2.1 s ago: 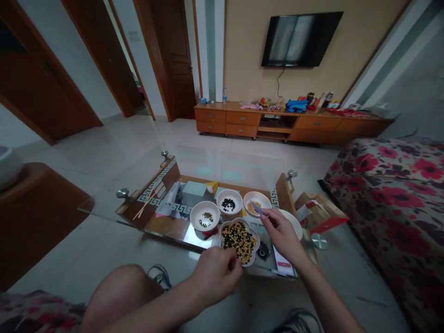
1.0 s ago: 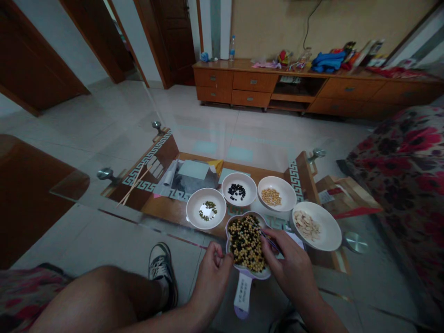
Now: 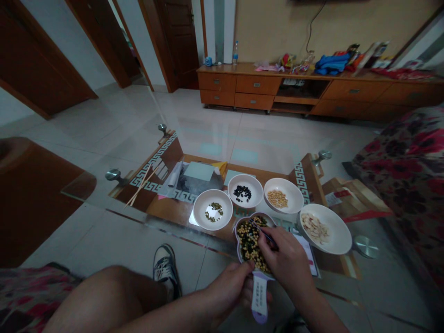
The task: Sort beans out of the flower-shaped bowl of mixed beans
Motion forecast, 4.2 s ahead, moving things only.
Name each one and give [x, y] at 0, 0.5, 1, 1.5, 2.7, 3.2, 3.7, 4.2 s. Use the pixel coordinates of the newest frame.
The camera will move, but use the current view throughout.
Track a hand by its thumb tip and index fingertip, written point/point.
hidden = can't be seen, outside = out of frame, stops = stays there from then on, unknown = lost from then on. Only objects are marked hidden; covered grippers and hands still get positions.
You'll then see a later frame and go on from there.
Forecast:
purple tweezers: [268, 238] [269, 240] [268, 240] [267, 239] [253, 236] [244, 228] [268, 233] [268, 240]
left hand: [254, 257]/[264, 280] [259, 262]/[266, 277] [267, 275]/[276, 301] [269, 275]/[276, 300] [272, 276]/[279, 310] [277, 281]/[286, 300] [268, 273]/[273, 297] [262, 265]/[273, 297]
right hand: [263, 234]/[260, 232] [265, 235]/[263, 237] [264, 235]/[260, 234] [264, 234]/[260, 236] [251, 231]/[246, 229] [241, 226]/[238, 222] [263, 231]/[260, 228] [265, 238]/[263, 238]

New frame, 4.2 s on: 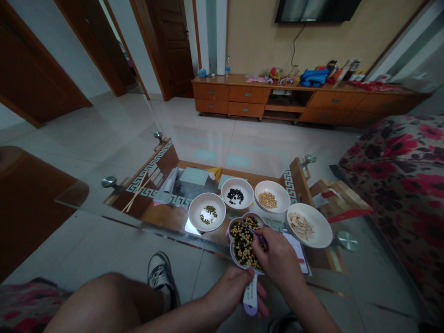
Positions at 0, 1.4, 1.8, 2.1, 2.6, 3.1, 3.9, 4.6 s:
purple tweezers: [259, 239] [252, 235] [237, 234] [243, 233] [262, 231] stops
left hand: [253, 262]/[264, 293] [254, 262]/[265, 295] [257, 266]/[266, 303] [257, 263]/[265, 299] [254, 263]/[266, 295] stops
right hand: [257, 237]/[255, 237] [250, 231]/[245, 229] [234, 229]/[230, 227] [240, 228]/[236, 224] [258, 229]/[256, 228] [256, 233]/[255, 236] [256, 231]/[255, 233] [258, 230]/[256, 232]

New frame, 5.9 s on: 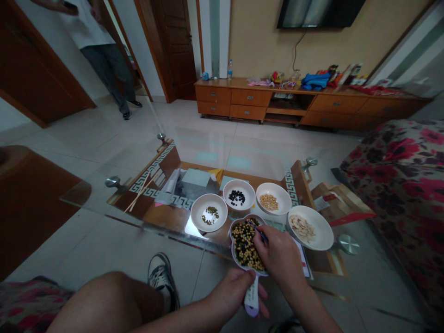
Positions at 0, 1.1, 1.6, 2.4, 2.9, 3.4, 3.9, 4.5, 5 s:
purple tweezers: [262, 235] [269, 230] [269, 234] stops
right hand: [259, 231]/[256, 232] [267, 228]/[266, 227] [267, 232]/[267, 237] stops

